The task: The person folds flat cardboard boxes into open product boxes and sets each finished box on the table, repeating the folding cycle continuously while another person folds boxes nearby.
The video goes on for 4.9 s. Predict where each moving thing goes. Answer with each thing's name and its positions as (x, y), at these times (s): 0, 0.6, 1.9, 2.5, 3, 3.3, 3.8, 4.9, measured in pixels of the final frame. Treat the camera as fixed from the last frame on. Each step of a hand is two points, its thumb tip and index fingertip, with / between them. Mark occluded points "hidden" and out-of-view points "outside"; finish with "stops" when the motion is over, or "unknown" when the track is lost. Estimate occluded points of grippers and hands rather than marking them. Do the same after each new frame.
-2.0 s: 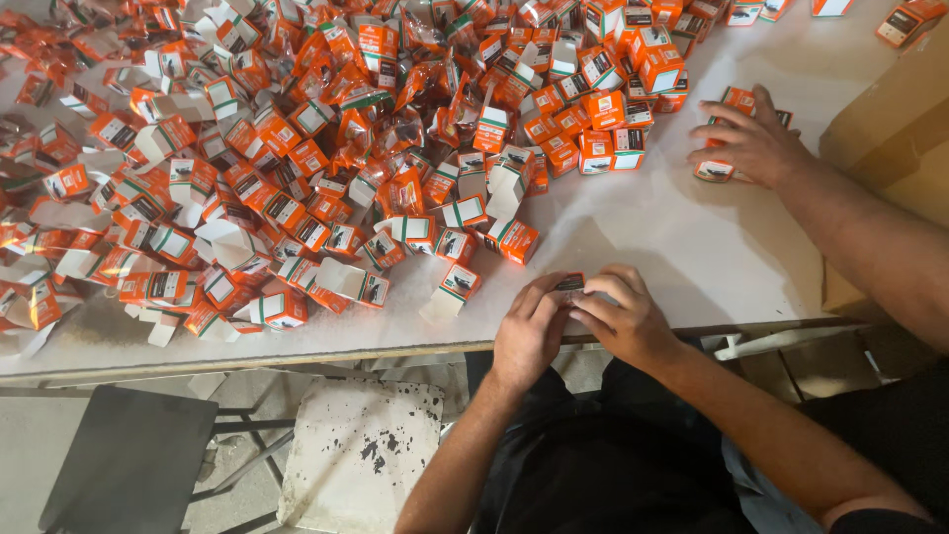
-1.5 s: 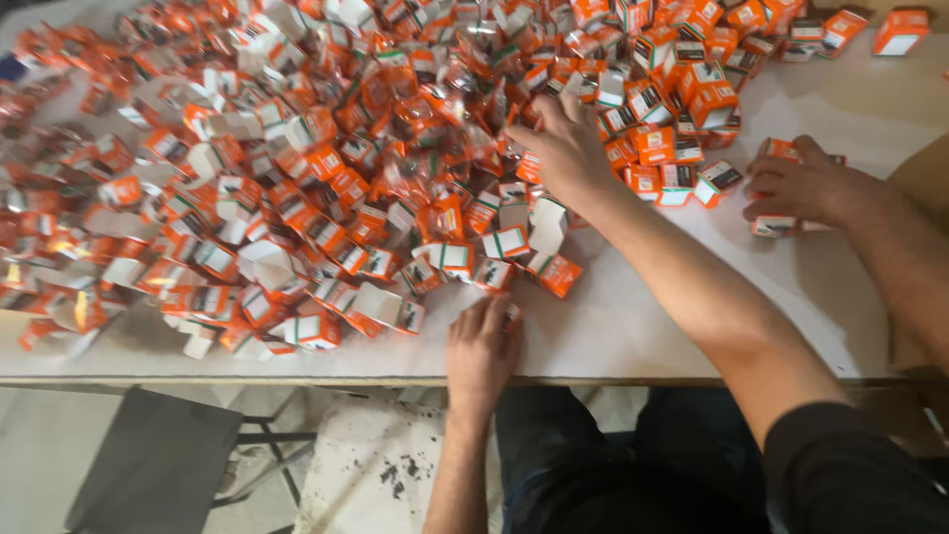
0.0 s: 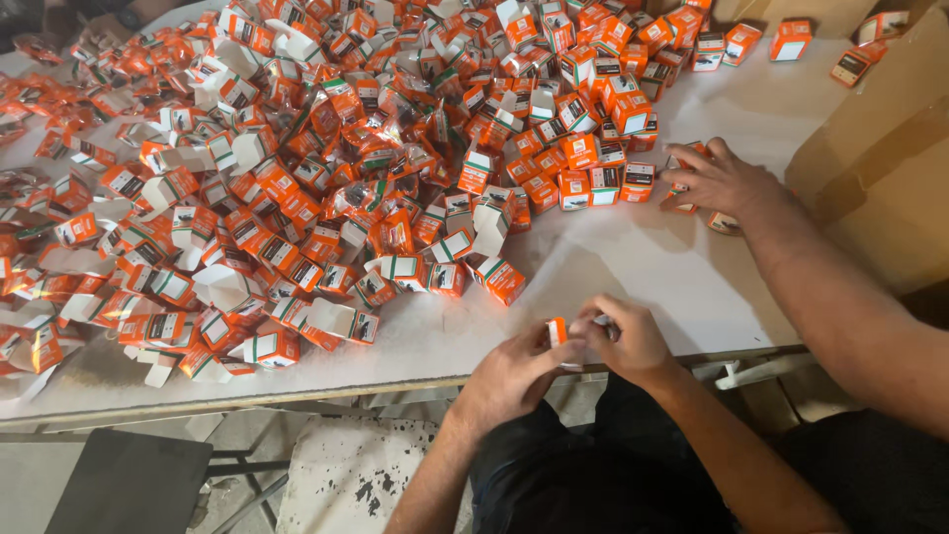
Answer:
small orange product box: (559, 337) (563, 331) (559, 320) (559, 320) (568, 319) (568, 316) (570, 333) (590, 290)
orange plastic-wrapped part: (601, 322) (586, 338) (570, 322) (561, 329) (568, 321) (568, 318) hidden hidden
left hand: (551, 373)/(571, 346) (556, 368)/(555, 351) (562, 351)/(559, 311) (566, 358)/(550, 311) (566, 346)/(561, 322) (565, 349)/(555, 326) (565, 355)/(549, 333) (512, 317)/(510, 292)
right hand: (585, 321)/(582, 309) (585, 337)/(580, 319) (583, 348)/(569, 317) (572, 343)/(570, 317) (577, 346)/(580, 312) (583, 332)/(587, 298) (579, 348)/(572, 315) (603, 321)/(602, 294)

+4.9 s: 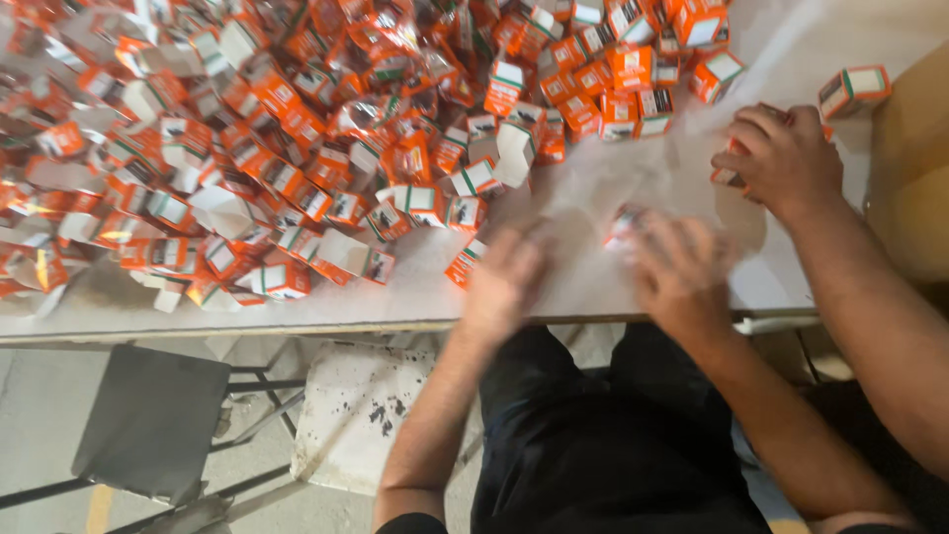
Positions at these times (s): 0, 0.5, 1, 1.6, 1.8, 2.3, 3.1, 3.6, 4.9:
small orange product box: (624, 230) (661, 131) stops
small orange product box: (466, 264) (466, 264) (473, 255) (584, 259) (583, 270) (595, 294) (578, 283) (591, 278) (594, 280)
orange plastic-wrapped part: hidden (511, 178) (632, 277) (632, 262) (626, 258) (639, 276) (586, 279) (594, 287) hidden
left hand: (535, 256)/(536, 228) (477, 208)/(477, 197) (491, 279)/(476, 236) (569, 296)/(576, 281) (583, 307)/(583, 284) (565, 320)/(573, 303) (597, 309)/(583, 249) (601, 306)/(587, 265) (590, 312)/(587, 291)
right hand: (634, 264)/(637, 235) (580, 310)/(599, 262) (630, 254)/(630, 263) (604, 245)/(610, 220) (599, 261)/(615, 236) (616, 290)/(616, 259) (592, 287)/(585, 267) (607, 277)/(605, 269) (605, 297)/(608, 262)

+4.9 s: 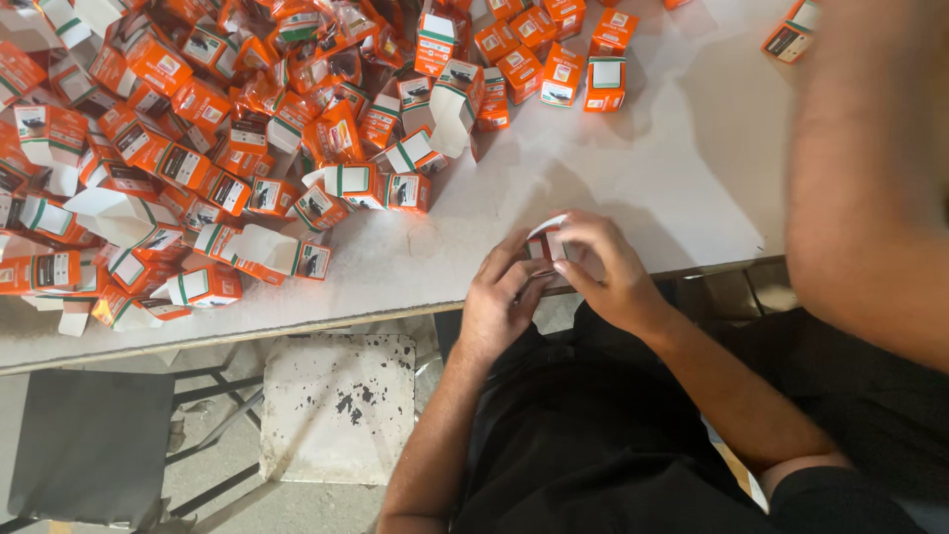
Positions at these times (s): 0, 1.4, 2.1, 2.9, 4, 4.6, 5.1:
small orange product box: (547, 249) (540, 254) (764, 59) stops
small orange product box: (454, 108) (454, 108) (454, 108) (450, 119) (543, 243) (536, 235) (528, 239)
orange plastic-wrapped part: hidden hidden (353, 89) (608, 252) (583, 247) (587, 227) (536, 250)
left hand: (547, 282)/(542, 261) (540, 280)/(540, 260) (369, 136)/(364, 134) (456, 105)/(467, 101) (534, 241)/(520, 231) (548, 259)/(524, 223) (548, 267)/(536, 214)
right hand: (560, 265)/(560, 229) (550, 278)/(546, 260) (570, 247)/(578, 206) (604, 215)/(590, 243) (560, 236)/(560, 220) (583, 249)/(606, 188) (546, 261)/(535, 233)

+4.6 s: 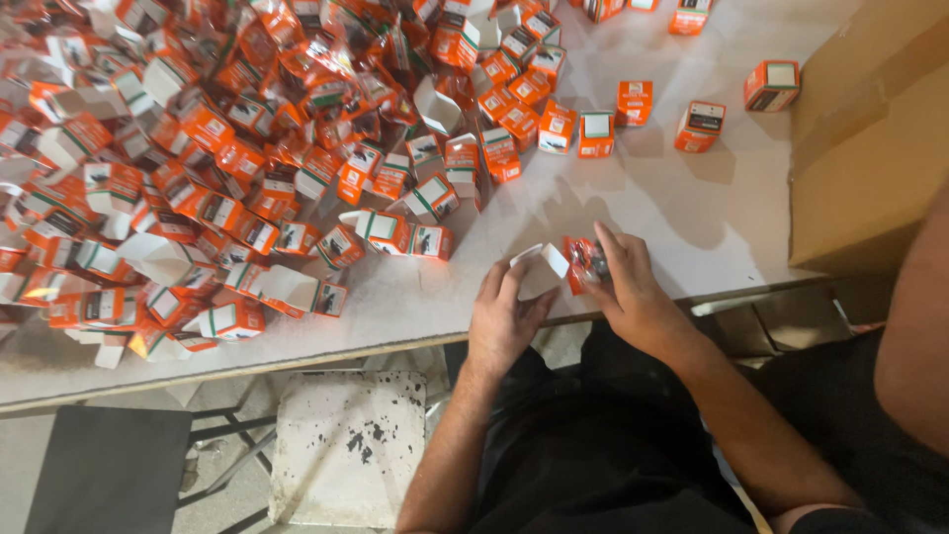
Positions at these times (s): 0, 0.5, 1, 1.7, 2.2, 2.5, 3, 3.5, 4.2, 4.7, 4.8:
small orange product box: (538, 271) (530, 275) (544, 275) (541, 270) (550, 283) (546, 281) (574, 236) (701, 152) stops
small orange product box: (463, 163) (463, 163) (463, 163) (463, 163) (463, 163) (463, 163) (463, 163) (463, 163) (472, 169) (543, 275) (548, 278)
orange plastic-wrapped part: (586, 264) (539, 285) (544, 283) hidden hidden hidden hidden hidden hidden hidden hidden
orange plastic-wrapped part: hidden hidden hidden hidden hidden hidden hidden (503, 163) (621, 280) (588, 276) (587, 278)
left hand: (551, 295)/(528, 261) (551, 302)/(537, 252) (555, 306)/(539, 266) (546, 305)/(541, 281) (549, 308)/(529, 289) (545, 306)/(520, 277) (495, 261)/(501, 238) (485, 203)/(477, 185) (469, 166)/(477, 146) (534, 271)/(519, 265) (534, 273)/(523, 268)
right hand: (584, 285)/(602, 227) (548, 296)/(536, 270) (551, 291)/(551, 269) (561, 295)/(554, 276) (564, 281)/(548, 267) (554, 297)/(544, 273) (592, 271)/(582, 240) (599, 273)/(614, 216) (628, 237)/(611, 252) (563, 266)/(569, 248) (569, 266)/(573, 251)

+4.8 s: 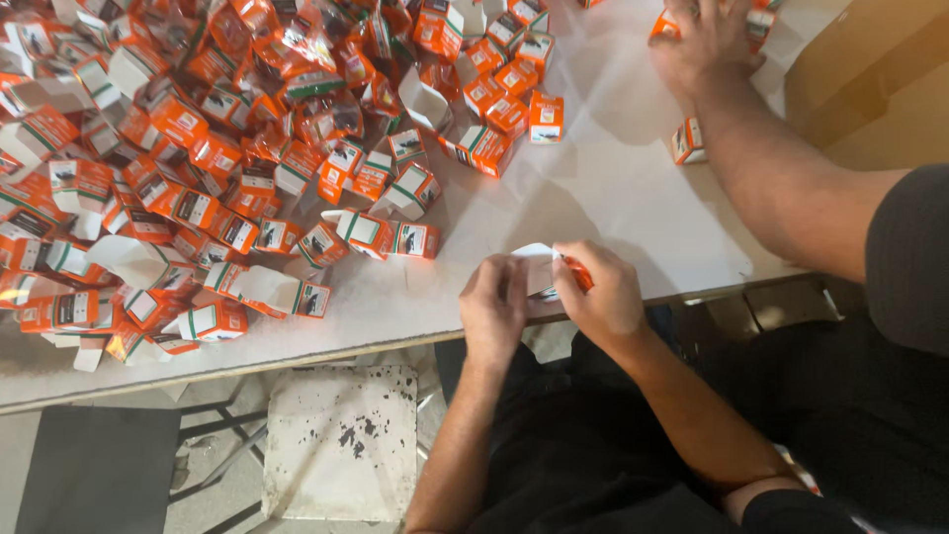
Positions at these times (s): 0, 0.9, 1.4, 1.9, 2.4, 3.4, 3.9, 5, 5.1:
orange plastic-wrapped part: (577, 273) (588, 280) (538, 269) (536, 287) (548, 283) (553, 283) hidden hidden hidden
left hand: (524, 268)/(512, 263) (555, 315)/(536, 284) (545, 307)/(524, 253) (547, 305)/(518, 268) (542, 309)/(538, 283) (551, 309)/(545, 279) (554, 310)/(546, 291) (543, 312)/(524, 276) (540, 309)/(531, 286)
right hand: (559, 261)/(562, 245) (568, 271)/(578, 255) (539, 297)/(547, 256) (547, 282)/(535, 265) (572, 265)/(572, 252) (559, 294)/(569, 262) (561, 287)/(565, 259) (550, 304)/(542, 289) (551, 307)/(541, 291)

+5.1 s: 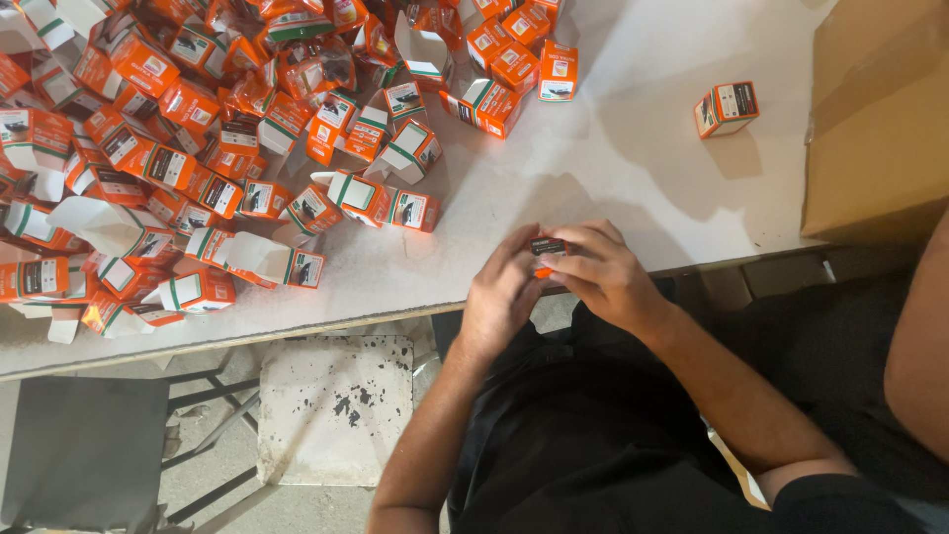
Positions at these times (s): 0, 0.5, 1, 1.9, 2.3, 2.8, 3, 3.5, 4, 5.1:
small orange product box: (412, 211) (412, 211) (412, 211) (412, 211) (497, 208) (547, 217) (557, 235) (542, 234) (535, 224) (550, 223)
orange plastic-wrapped part: hidden hidden hidden (575, 250) (563, 243) (589, 228) (597, 228) (568, 216) (543, 234) (549, 230)
left hand: (542, 278)/(535, 253) (544, 276)/(540, 259) (533, 295)/(538, 267) (527, 269)/(532, 248) (477, 250)/(479, 231) (526, 271)/(545, 243) (524, 289)/(545, 264) (546, 266)/(523, 243) (546, 261)/(526, 206) (541, 261)/(543, 235)
right hand: (555, 275)/(546, 258) (555, 271)/(553, 259) (568, 265)/(555, 247) (587, 222)/(574, 192) (535, 233)/(535, 200) (560, 224)/(569, 200) (566, 220)/(560, 205) (557, 207)/(566, 183) (552, 231)/(551, 216) (571, 238)/(579, 200)

